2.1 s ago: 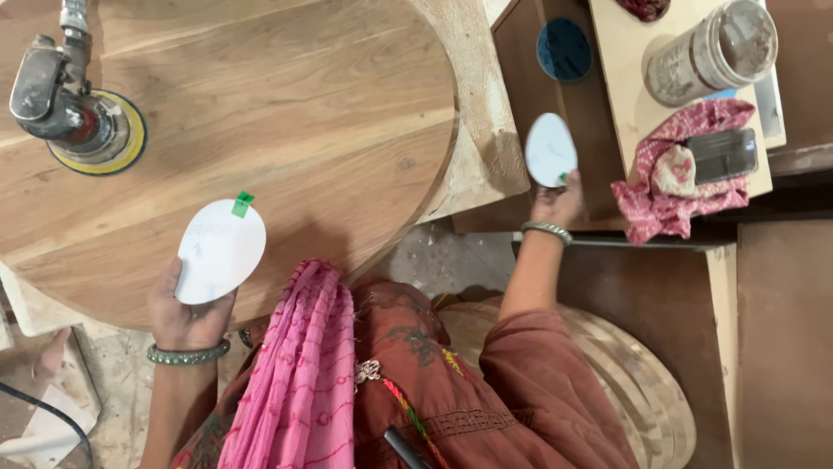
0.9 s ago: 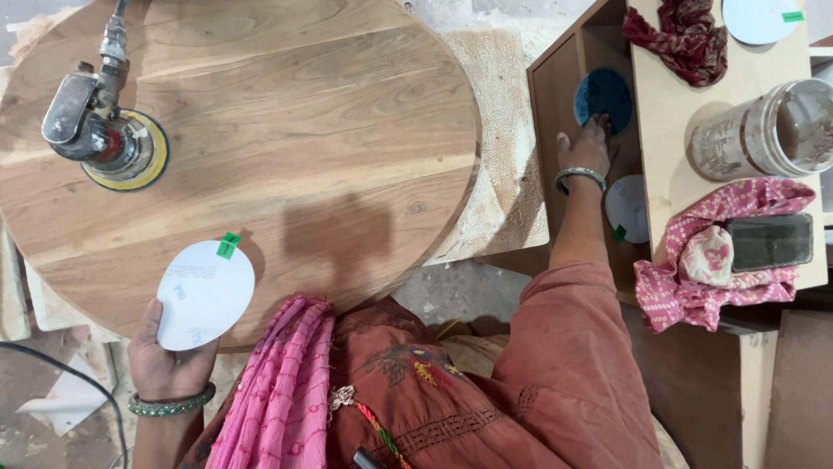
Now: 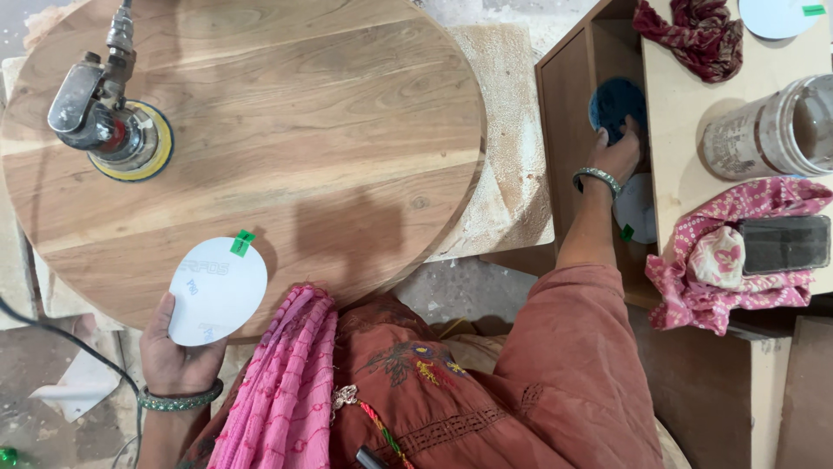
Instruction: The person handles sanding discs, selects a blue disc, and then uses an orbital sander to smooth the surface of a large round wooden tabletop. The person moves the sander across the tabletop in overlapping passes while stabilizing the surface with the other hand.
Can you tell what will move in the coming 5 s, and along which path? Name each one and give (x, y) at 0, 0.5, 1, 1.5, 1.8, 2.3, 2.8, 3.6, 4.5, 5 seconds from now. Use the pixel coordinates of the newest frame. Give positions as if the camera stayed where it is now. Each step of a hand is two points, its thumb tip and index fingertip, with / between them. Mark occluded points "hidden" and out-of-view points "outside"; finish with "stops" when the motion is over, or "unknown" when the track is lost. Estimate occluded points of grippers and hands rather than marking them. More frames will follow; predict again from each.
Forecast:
blue sanding disc with peel-off backing: (217, 290) (218, 293) (225, 290) (242, 274) (302, 256) (471, 195) (390, 115) (362, 116) (346, 215) (318, 311)
left hand: (166, 296)/(191, 272) (166, 298)/(191, 275) (174, 293)/(199, 271) (187, 271)/(213, 253) (257, 245)/(286, 232) (268, 251)/(290, 228) (262, 260)/(282, 237) (270, 245)/(281, 226) (289, 198)/(320, 177) (243, 264)/(334, 224)
right hand: (603, 132)/(628, 119) (602, 135)/(616, 126) (605, 129)/(619, 123) (507, 171)/(498, 168) (348, 257)/(342, 247) (502, 217)/(497, 209) (432, 130)/(424, 123) (393, 130)/(391, 125) (358, 194)/(370, 169) (329, 252)/(325, 247)

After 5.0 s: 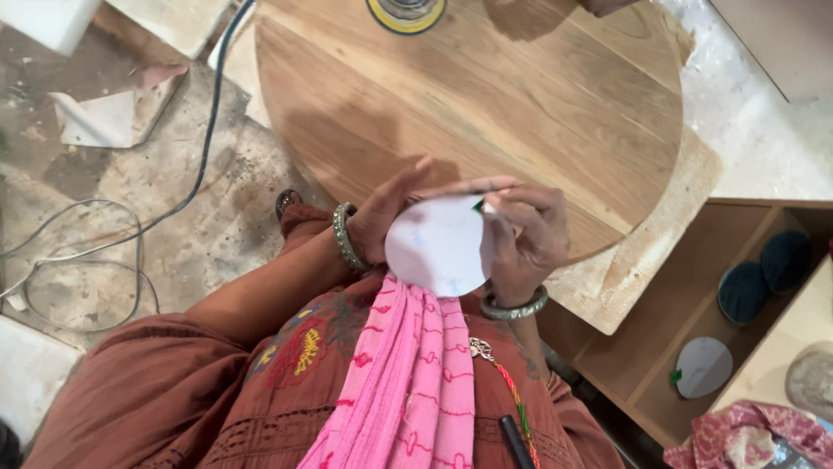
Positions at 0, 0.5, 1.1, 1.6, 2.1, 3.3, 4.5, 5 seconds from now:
blue sanding disc with peel-off backing: (440, 245) (399, 249) (430, 165) outside outside hidden hidden hidden
white backing paper: hidden hidden (401, 202) (494, 145) (458, 147) (468, 187) (463, 167) (211, 226)
left hand: (431, 160)/(506, 188) (410, 196)/(481, 202) (412, 125)/(414, 139) outside outside outside (440, 179)/(461, 179) (219, 189)/(231, 206)
right hand: (487, 207)/(493, 201) (434, 226)/(438, 224) (442, 181)/(438, 177) (541, 191)/(546, 197) (526, 135)/(534, 117) (489, 195)/(521, 184) (464, 185)/(462, 167) (191, 273)/(183, 275)

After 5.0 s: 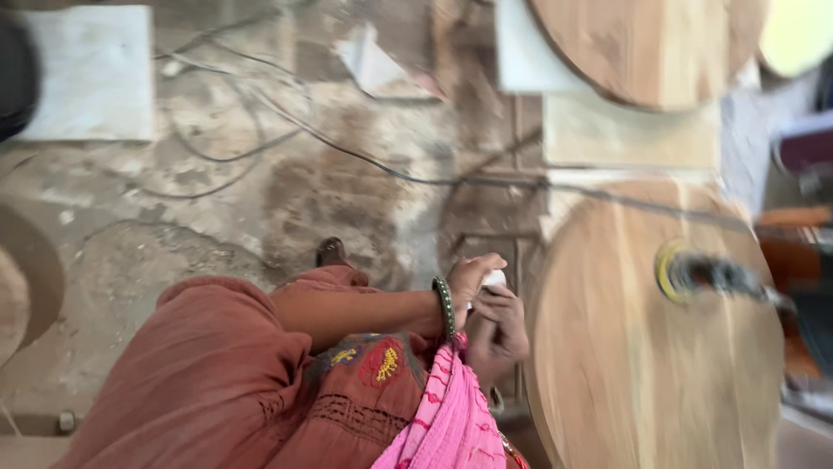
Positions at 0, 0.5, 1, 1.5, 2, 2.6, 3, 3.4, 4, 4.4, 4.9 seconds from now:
left hand: (500, 256)/(494, 271) (341, 110)/(350, 81) (256, 52)/(259, 27) outside outside outside outside outside outside outside outside
right hand: (487, 310)/(481, 306) (327, 84)/(315, 57) (261, 9)/outside outside outside outside outside outside outside outside outside

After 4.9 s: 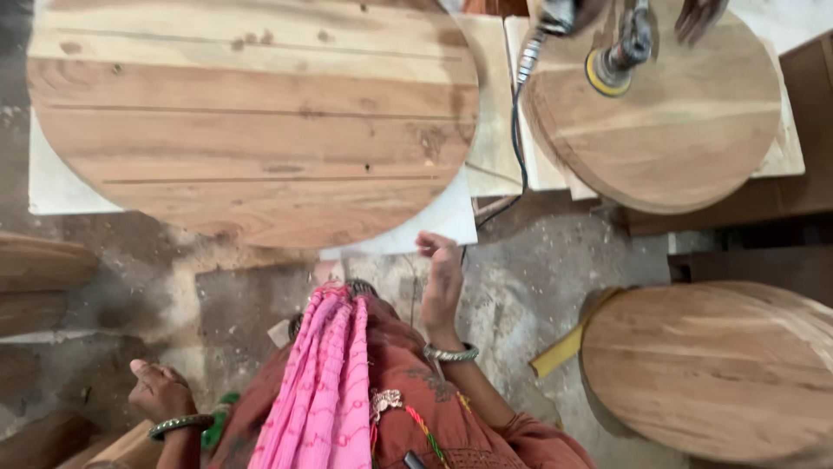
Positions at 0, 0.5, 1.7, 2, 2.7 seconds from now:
orbital sander with blue hose: (557, 13) (557, 13) (381, 98) (265, 136) (402, 133)
left hand: (129, 356)/(175, 375) (149, 340)/(129, 351) (301, 287)/(305, 288) (170, 144)/(157, 121) (173, 125)/(166, 101)
right hand: (441, 254)/(421, 238) (433, 180)/(441, 165) (376, 95)/(387, 75) (283, 159)/(287, 142) (409, 126)/(414, 120)

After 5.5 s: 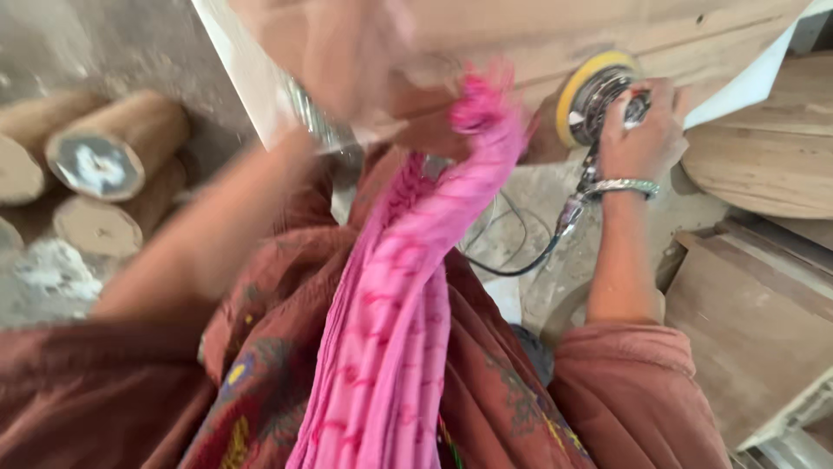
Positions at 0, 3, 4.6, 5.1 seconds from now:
orbital sander with blue hose: (607, 104) (513, 126) (697, 94) (666, 73)
left hand: (434, 102)/(438, 86) outside unknown
right hand: (626, 99)/(637, 90) (508, 128)/(520, 120) (703, 98)/(719, 88) (660, 85)/(672, 75)

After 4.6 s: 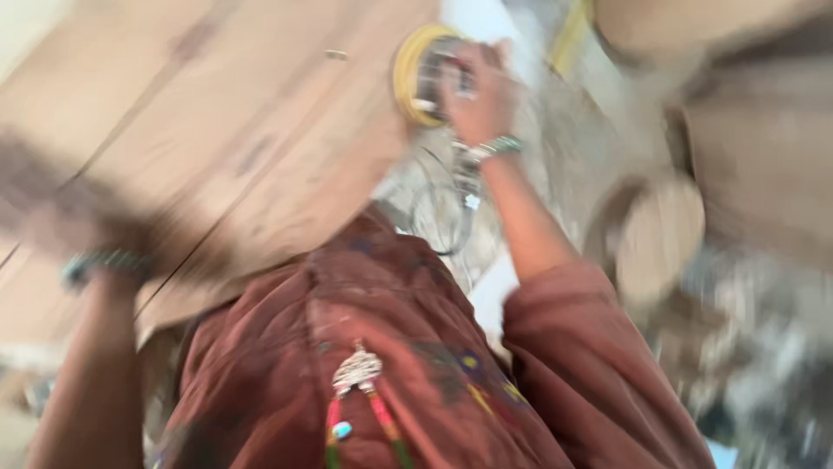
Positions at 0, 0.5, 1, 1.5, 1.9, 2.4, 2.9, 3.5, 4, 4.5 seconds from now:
orbital sander with blue hose: (436, 76) (375, 91) (369, 5) outside outside outside (26, 205) outside (13, 253) (259, 106)
right hand: (444, 75)/(451, 58) (379, 103)/(381, 89) outside outside outside outside (76, 245)/(40, 217) (287, 9)/outside (75, 240)/(42, 220) (264, 101)/(242, 76)

